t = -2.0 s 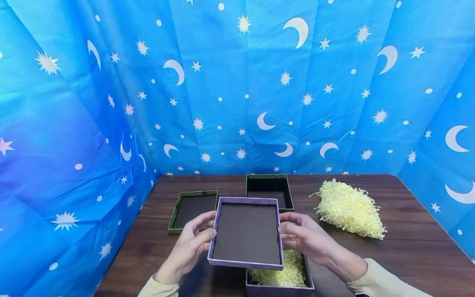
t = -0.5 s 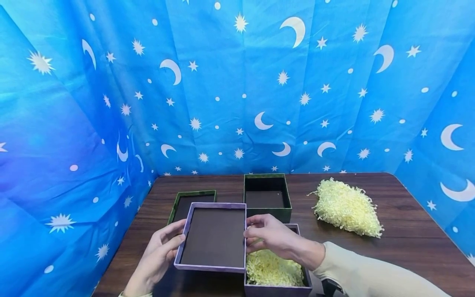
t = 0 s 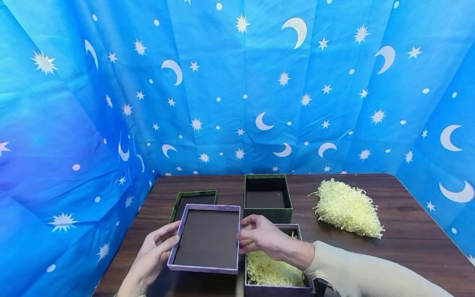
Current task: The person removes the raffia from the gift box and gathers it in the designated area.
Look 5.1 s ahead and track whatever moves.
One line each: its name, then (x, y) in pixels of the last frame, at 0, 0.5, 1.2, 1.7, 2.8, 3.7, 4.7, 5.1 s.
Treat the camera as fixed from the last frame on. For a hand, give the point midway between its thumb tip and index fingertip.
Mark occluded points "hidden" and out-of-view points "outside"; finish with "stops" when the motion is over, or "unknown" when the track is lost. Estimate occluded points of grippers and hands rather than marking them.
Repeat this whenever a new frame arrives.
purple box lid: (207, 238) (199, 240) (191, 246) (186, 248) (182, 251) (182, 254) (180, 259) (181, 259)
left hand: (185, 229) (178, 233) (170, 239) (165, 242) (162, 247) (162, 251) (162, 256) (161, 258)
right hand: (241, 230) (234, 233) (222, 244) (219, 248) (213, 251) (213, 255) (208, 261) (207, 259)

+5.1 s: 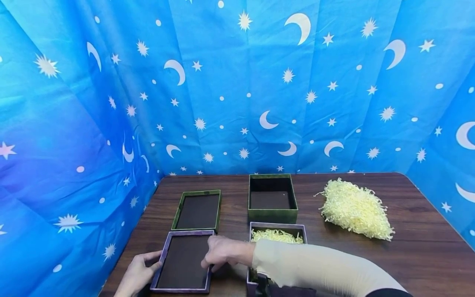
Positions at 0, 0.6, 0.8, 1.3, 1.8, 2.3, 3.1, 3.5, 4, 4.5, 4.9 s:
left hand: (166, 258) (166, 251) (172, 245) (195, 240) (212, 239) (228, 241) (248, 251) (252, 253) stops
right hand: (211, 260) (218, 239) (220, 237) (231, 237) (244, 234) (259, 239) (272, 257) (273, 260) (270, 261) (269, 258) (270, 255)

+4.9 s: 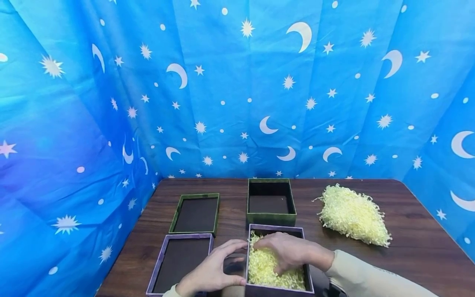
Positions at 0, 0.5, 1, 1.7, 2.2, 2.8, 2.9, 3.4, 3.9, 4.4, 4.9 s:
clump of yellow raffia: (275, 265) (275, 265) (275, 264) (276, 260) (275, 259) (276, 257) (277, 256) (280, 252) (290, 246) (308, 242) (330, 243)
right hand: (269, 259) (269, 257) (270, 254) (273, 247) (279, 243) (281, 239) (283, 238) (287, 232) (298, 227) (317, 224) (339, 227)

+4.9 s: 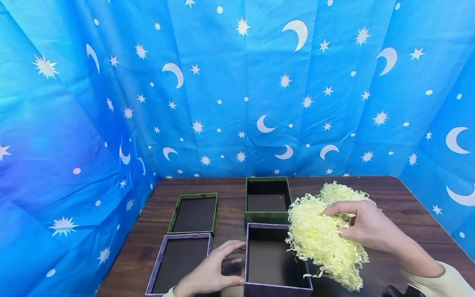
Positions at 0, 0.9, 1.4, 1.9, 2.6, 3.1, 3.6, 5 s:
clump of yellow raffia: (327, 240) (355, 255) (367, 261) (375, 266) (381, 270) (383, 272) (382, 274) (377, 271)
right hand: (336, 223) (362, 235) (374, 245) (384, 254) (390, 259) (391, 261) (388, 265) (373, 263)

